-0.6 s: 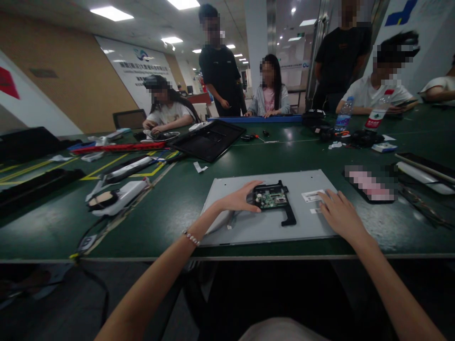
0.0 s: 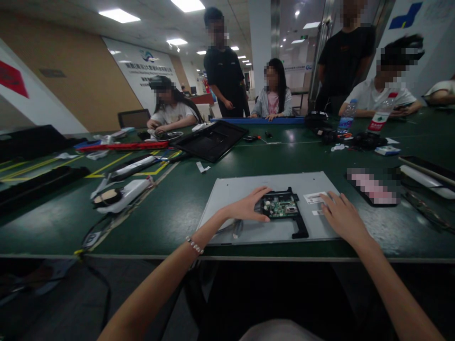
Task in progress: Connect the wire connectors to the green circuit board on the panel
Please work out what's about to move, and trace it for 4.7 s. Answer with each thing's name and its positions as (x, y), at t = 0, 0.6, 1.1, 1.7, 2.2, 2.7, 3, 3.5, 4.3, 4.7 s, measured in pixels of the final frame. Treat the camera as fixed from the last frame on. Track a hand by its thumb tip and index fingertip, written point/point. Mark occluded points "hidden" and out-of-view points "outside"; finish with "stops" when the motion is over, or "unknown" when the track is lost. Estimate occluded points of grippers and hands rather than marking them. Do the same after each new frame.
long white tape strip: (200, 167) hidden hidden (196, 167) (194, 175) (195, 179) stops
short white tape strip: (206, 169) (206, 169) hidden hidden (204, 182) (204, 182) (205, 183) (205, 181) hidden hidden
left hand: (268, 223)/(272, 189) (210, 170)/(210, 162) (203, 168)/(204, 170) (201, 178)/(203, 179) (200, 185)/(202, 187) (203, 182)/(203, 182) (195, 181)/(198, 179) (203, 184)/(205, 184) (237, 188)/(242, 187) (272, 203)/(281, 194)
right hand: (325, 207)/(321, 196) (324, 208)/(321, 197) (323, 208)/(320, 197) (323, 208)/(319, 197) (323, 209)/(320, 198) (323, 209)/(320, 198) (324, 209)/(320, 197) (324, 208)/(321, 197) (305, 203)/(297, 188) (282, 207)/(274, 199)

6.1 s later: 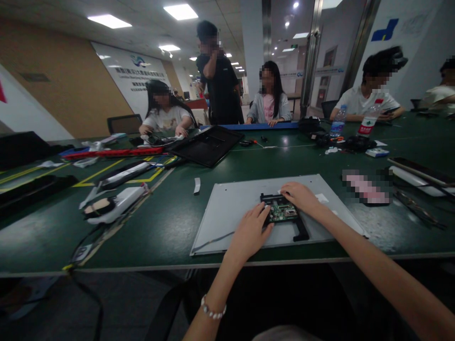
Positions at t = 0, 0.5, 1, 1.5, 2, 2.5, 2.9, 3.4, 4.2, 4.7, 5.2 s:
long white tape strip: (197, 186) (197, 186) (197, 186) (197, 186) (197, 186) (198, 183) (220, 182) (257, 213) (241, 218) (243, 221) (249, 221)
left hand: (271, 224)/(271, 208) (272, 225)/(271, 208) (271, 224)/(271, 207) (272, 224)/(271, 207) (227, 205)/(229, 194) (194, 192)/(196, 191) (211, 188)/(215, 186) (244, 208)/(249, 209) (235, 214)/(241, 216) (235, 215)/(244, 216) (244, 226)/(251, 217)
right hand: (285, 194)/(280, 195) (285, 194)/(279, 194) (285, 193)/(280, 196) (286, 195)/(280, 195) (290, 192)/(283, 189) (293, 190)/(285, 188) (294, 190)/(286, 186) (284, 203)/(273, 192) (264, 240)/(249, 237) (256, 255)/(249, 246) (253, 264)/(247, 240)

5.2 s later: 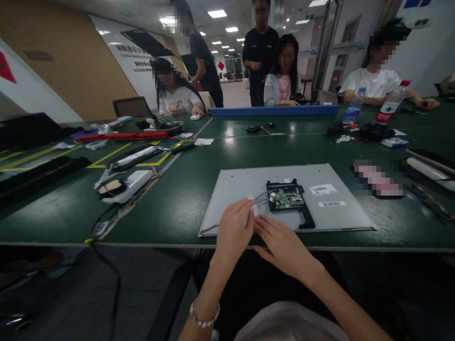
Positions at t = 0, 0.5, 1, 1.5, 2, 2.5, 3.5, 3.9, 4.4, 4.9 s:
grey metal display panel: (279, 199) (279, 199) (279, 199) (279, 199) (279, 199) (279, 199) (279, 199) (278, 199) (265, 199) (234, 197)
left hand: (248, 212)/(255, 204) (250, 211)/(251, 203) (250, 211)/(250, 202) (252, 211)/(250, 202) (252, 210)/(250, 203) (251, 211)/(250, 202) (252, 210)/(246, 198) (244, 208)/(237, 193) (238, 213)/(233, 199) (239, 218)/(243, 210)
right hand: (257, 247)/(251, 225) (253, 249)/(250, 223) (254, 248)/(252, 225) (257, 247)/(254, 226) (257, 247)/(253, 225) (257, 247)/(253, 228) (278, 245)/(269, 226) (335, 220)/(335, 206) (319, 236)/(318, 214) (283, 234)/(276, 215)

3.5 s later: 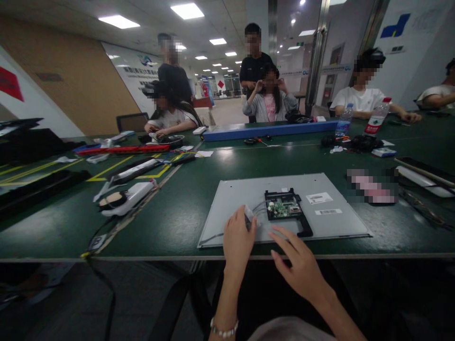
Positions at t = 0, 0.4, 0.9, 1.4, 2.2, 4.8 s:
green circuit board in black bracket: (284, 207) (284, 207) (284, 207) (284, 207) (284, 207) (201, 184)
grey metal display panel: (278, 208) (278, 208) (265, 209) (234, 207) (212, 203) (211, 204)
left hand: (253, 219)/(246, 207) (245, 217)/(237, 202) (239, 221)/(234, 207) (240, 226)/(244, 217) (236, 224)/(240, 215) (189, 187)/(191, 189)
right hand: (278, 253)/(269, 233) (334, 227)/(333, 213) (319, 244)/(317, 222) (284, 242)/(276, 223) (249, 230)/(246, 216) (250, 232)/(246, 217)

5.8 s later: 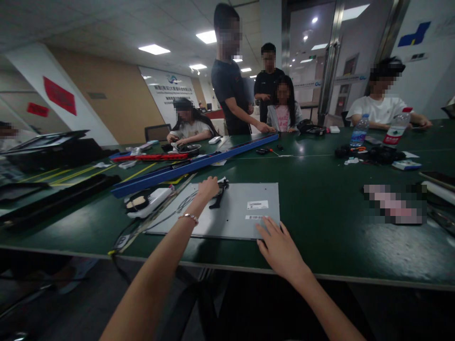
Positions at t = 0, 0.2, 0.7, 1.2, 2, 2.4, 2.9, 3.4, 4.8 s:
green circuit board in black bracket: (217, 188) (216, 189) (216, 190) (216, 193) (229, 199) (235, 201) (244, 203) (261, 203) (261, 203)
grey metal display panel: (224, 209) (224, 209) (224, 209) (226, 213) (241, 221) (249, 224) (261, 226) (278, 228) (281, 224)
left hand: (217, 185)/(217, 183) (221, 189)/(217, 186) (219, 200)/(213, 192) (223, 202)/(214, 194) (241, 212)/(230, 200) (250, 217)/(242, 202) (263, 221)/(253, 203) (251, 222)/(244, 207) (242, 177)/(240, 181)

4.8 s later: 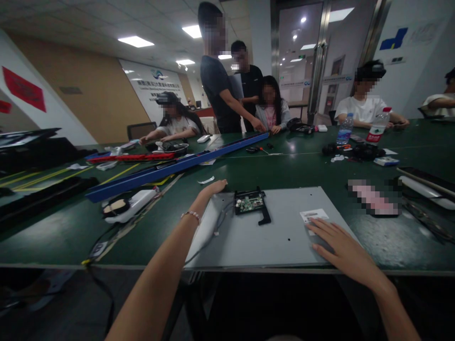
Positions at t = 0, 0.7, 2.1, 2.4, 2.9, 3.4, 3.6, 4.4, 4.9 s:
green circuit board in black bracket: (250, 203) (250, 203) (270, 213) (269, 217) (269, 217) (269, 217) (270, 215) (272, 216) (267, 219)
left hand: (230, 178)/(229, 182) (218, 199)/(219, 192) (257, 250)/(266, 228) unknown
right hand: (315, 247)/(306, 227) (316, 244)/(309, 223) (323, 239)/(313, 222) unknown

